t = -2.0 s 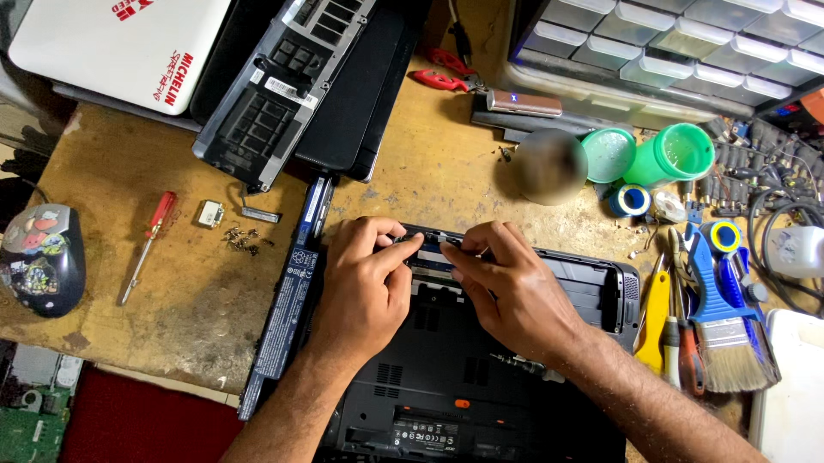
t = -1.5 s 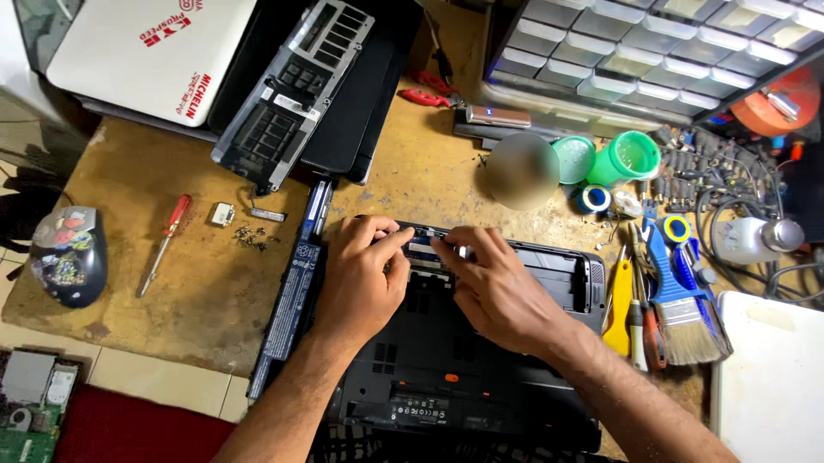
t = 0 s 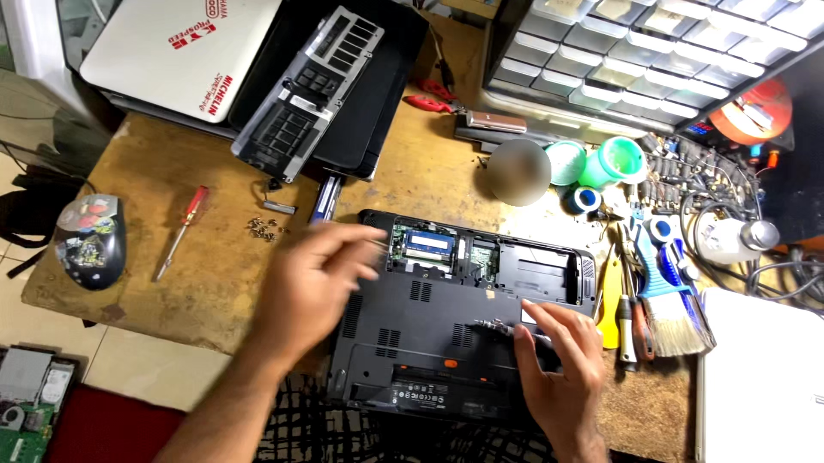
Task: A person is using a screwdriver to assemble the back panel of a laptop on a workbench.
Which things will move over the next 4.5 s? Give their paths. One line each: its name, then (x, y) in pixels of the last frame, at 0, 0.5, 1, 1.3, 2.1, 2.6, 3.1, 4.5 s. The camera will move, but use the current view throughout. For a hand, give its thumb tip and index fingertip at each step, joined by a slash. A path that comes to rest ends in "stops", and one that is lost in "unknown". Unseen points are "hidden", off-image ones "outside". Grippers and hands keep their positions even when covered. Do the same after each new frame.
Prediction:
small wireless card with white label: (313, 220) (507, 259) (501, 248) (490, 245) (489, 246) (489, 244) (488, 250) (476, 259)
gray and black precision screwdriver: (515, 331) (515, 331) (515, 331) (515, 331) (515, 331) (515, 331) (515, 331) (543, 295)
left hand: (364, 243)/(371, 229) (484, 250)/(495, 243) (485, 274)/(477, 271) (484, 268)/(470, 270) (480, 266)/(459, 271) (478, 260)/(464, 255) (479, 253)/(475, 247) (247, 233)/(246, 223)
right hand: (520, 326)/(525, 304) (520, 263)/(517, 265) (512, 254)/(516, 266) (498, 253)/(507, 269) (495, 251)/(504, 265) (492, 256)/(494, 254) (489, 261)/(500, 250) (539, 296)/(540, 284)

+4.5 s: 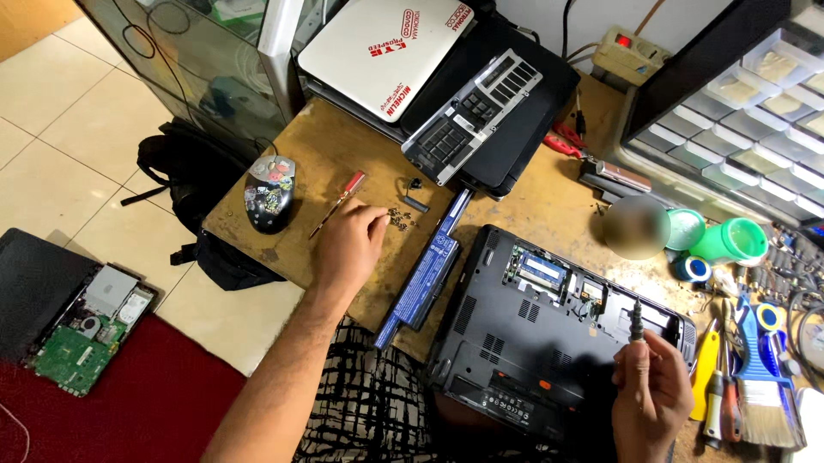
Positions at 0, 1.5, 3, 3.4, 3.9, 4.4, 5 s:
gray and black precision screwdriver: (637, 347) (589, 407) (603, 412) (583, 402) (572, 399) hidden hidden
tiny screw: hidden (509, 367) (516, 393) hidden hidden hidden hidden
left hand: (386, 219)/(384, 210) (502, 364)/(503, 360) (507, 386)/(511, 392) (517, 383)/(544, 380) (514, 379)/(532, 383) (513, 376)/(533, 378) (515, 373)/(539, 373)
right hand: (640, 345)/(640, 335) (615, 425)/(629, 426) (605, 433)/(661, 427) (576, 418)/(592, 392) (559, 411)/(562, 383) (553, 407)/(549, 394) (550, 409)/(542, 397)

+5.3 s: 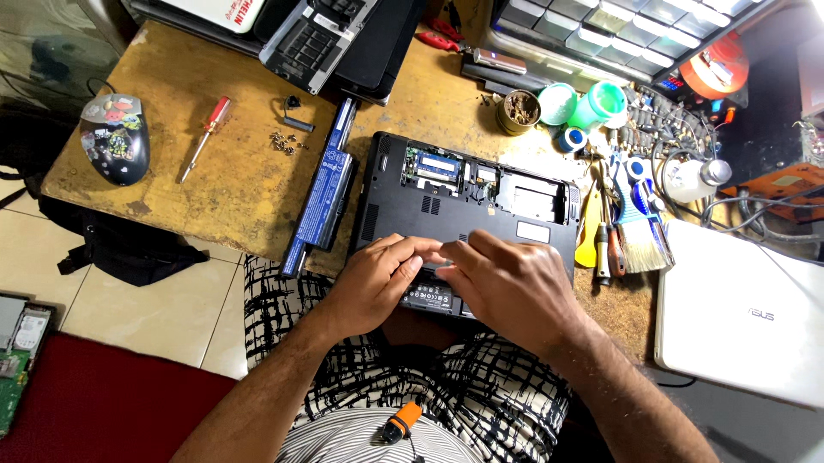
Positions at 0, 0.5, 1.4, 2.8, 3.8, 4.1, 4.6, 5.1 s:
gray and black precision screwdriver: hidden hidden (480, 271) (527, 274) (526, 285) (517, 279) (441, 284) (414, 289)
tiny screw: hidden hidden hidden (441, 236) (443, 251) (432, 264) hidden hidden
left hand: (419, 258)/(441, 253) (421, 256)/(442, 248) (291, 131)/(289, 144) (433, 226)/(430, 241) (439, 241)/(436, 252) (392, 243)/(417, 236) (371, 310)/(396, 316) (379, 311)/(394, 323)
right hand: (452, 270)/(441, 253) (450, 277)/(444, 270) (462, 282)/(462, 254) (520, 274)/(553, 289) (508, 294)/(554, 283) (509, 288)/(553, 271) (419, 298)/(427, 275) (396, 296)/(402, 281)

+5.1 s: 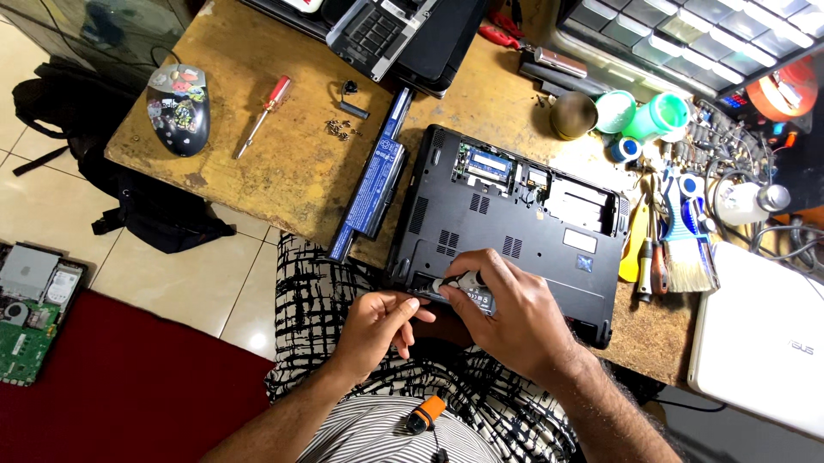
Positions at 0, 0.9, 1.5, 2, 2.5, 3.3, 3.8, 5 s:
gray and black precision screwdriver: (463, 284) (421, 290) (428, 292) hidden hidden (545, 283) (581, 287) (579, 304)
left hand: (416, 302)/(429, 315) (424, 302)/(431, 321) (425, 301)/(432, 318) (424, 305)/(428, 320) (431, 321)/(426, 333) (337, 126)/(338, 130) (459, 228)/(463, 249) (496, 255)/(492, 266)
right hand: (445, 289)/(452, 275) (422, 292)/(422, 278) (430, 285)/(427, 281) (420, 298)/(412, 280) (455, 297)/(443, 295) (552, 293)/(558, 283) (582, 298)/(600, 289) (583, 312)/(624, 323)

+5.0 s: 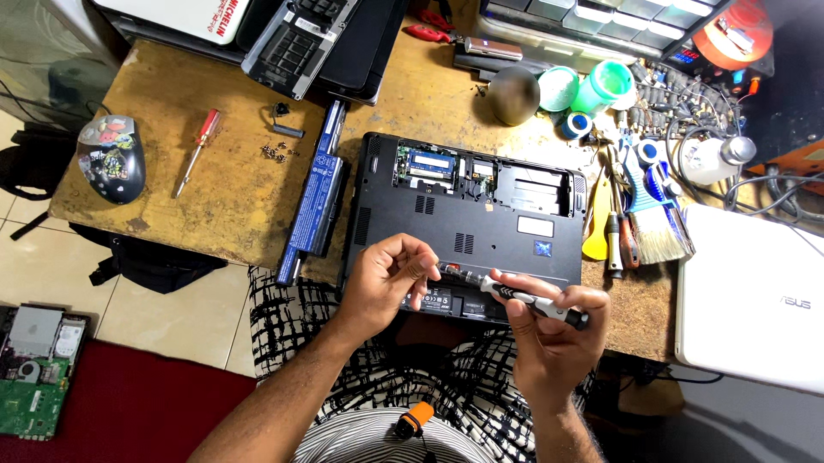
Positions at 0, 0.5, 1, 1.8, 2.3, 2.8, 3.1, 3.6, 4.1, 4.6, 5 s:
gray and black precision screwdriver: (514, 295) (513, 297) (526, 299) (500, 308) (477, 318) (464, 313) (464, 313) (463, 312) (466, 316) (501, 291) (526, 273)
left hand: (432, 256)/(434, 267) (427, 256)/(431, 269) (442, 272)/(447, 278) (430, 308)/(454, 329) (433, 311)/(456, 332) (462, 321)/(468, 328) (461, 320)/(466, 331) (464, 322)/(467, 329) (463, 319)/(468, 329) (475, 320)/(477, 333) (475, 317)/(477, 335)
right hand: (518, 302)/(559, 309) (514, 305)/(556, 315) (523, 308)/(563, 311) (482, 318)/(503, 294) (479, 324)/(471, 313) (468, 314)/(467, 308) (470, 318)/(461, 304) (469, 322)/(459, 297) (472, 320)/(462, 303) (475, 321)/(459, 299) (481, 321)/(473, 311)

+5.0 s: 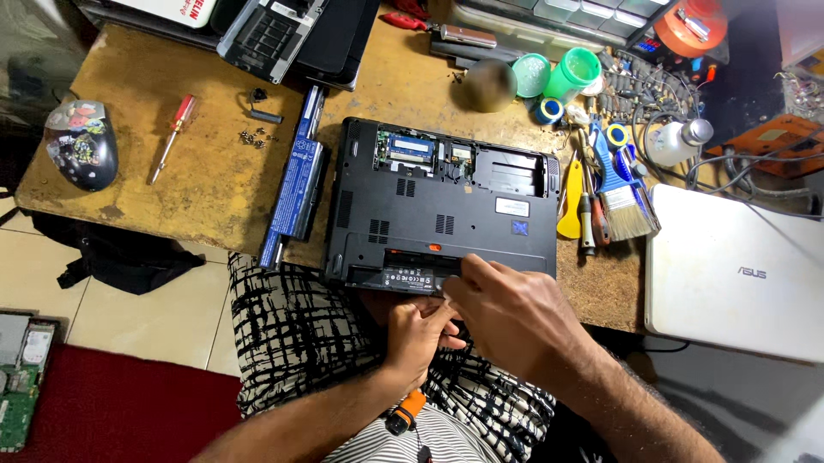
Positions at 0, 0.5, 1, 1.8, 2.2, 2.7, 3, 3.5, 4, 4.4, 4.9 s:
gray and black precision screwdriver: (506, 250) (532, 231) (510, 233) (505, 238) (532, 246) (560, 286) (568, 292) (591, 296) (599, 296) (591, 295) (579, 298)
tiny screw: hidden hidden hidden hidden hidden (481, 274) (489, 278) (503, 287) (551, 297) hidden hidden
left hand: (459, 297)/(461, 315) (313, 207)/(322, 202) (243, 138)/(245, 133) (256, 135)/(252, 133) (364, 187)/(367, 201) (484, 274)/(480, 275) (489, 277)/(486, 279) (504, 287)/(500, 290) (527, 313)/(535, 329) (516, 301)/(534, 314) (515, 301)/(535, 314)
right hand: (464, 297)/(456, 288) (536, 232)/(538, 226) (519, 235)/(523, 228) (515, 243)/(523, 231) (530, 255)/(542, 244) (577, 290)/(614, 288) (579, 296)/(616, 295) (595, 301)/(637, 297) (582, 302)/(618, 285) (574, 303)/(601, 285) (575, 299)/(578, 299)

